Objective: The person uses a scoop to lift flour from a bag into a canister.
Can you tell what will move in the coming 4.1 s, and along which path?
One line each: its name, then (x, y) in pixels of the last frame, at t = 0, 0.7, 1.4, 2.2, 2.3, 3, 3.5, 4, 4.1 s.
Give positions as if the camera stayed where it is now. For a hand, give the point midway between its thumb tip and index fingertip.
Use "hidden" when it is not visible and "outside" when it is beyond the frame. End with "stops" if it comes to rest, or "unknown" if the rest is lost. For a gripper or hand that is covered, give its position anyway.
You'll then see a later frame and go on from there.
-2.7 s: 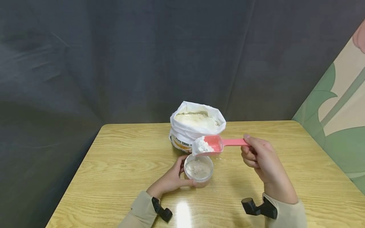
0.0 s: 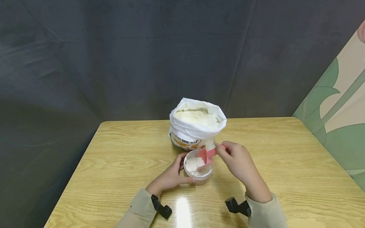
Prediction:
pink plastic scoop: (208, 155) (211, 153) (212, 152) (214, 150) (215, 149) (225, 124) (217, 111) (205, 108) (203, 109)
right hand: (224, 151) (229, 150) (234, 149) (243, 147) (245, 146) (260, 123) (245, 112) (227, 108) (224, 108)

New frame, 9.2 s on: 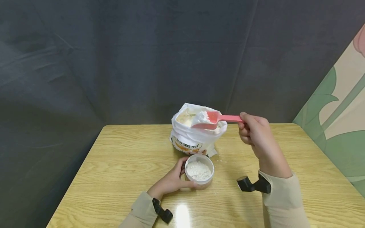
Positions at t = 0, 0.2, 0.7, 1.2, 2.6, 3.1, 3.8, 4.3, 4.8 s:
pink plastic scoop: (215, 118) (216, 122) (220, 134) (217, 146) (211, 158) (211, 162) (209, 163) (207, 161) (208, 160)
right hand: (244, 120) (247, 123) (252, 137) (247, 147) (234, 153) (230, 155) (221, 156) stops

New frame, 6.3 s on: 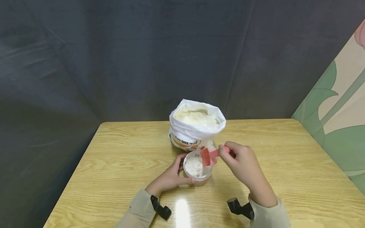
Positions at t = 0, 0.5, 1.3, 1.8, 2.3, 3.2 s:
pink plastic scoop: (209, 155) (211, 155) (218, 144) (223, 126) (218, 113) (212, 116)
right hand: (229, 153) (233, 152) (251, 145) (258, 132) (246, 118) (227, 110)

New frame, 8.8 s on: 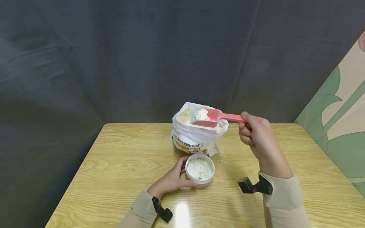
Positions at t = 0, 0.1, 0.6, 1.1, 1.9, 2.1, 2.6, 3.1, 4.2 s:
pink plastic scoop: (215, 117) (216, 118) (220, 128) (219, 139) (217, 150) (216, 152) (213, 156) (212, 158) (208, 159)
right hand: (245, 120) (246, 121) (252, 130) (250, 140) (243, 146) (242, 147) (234, 149) (230, 150) (220, 159)

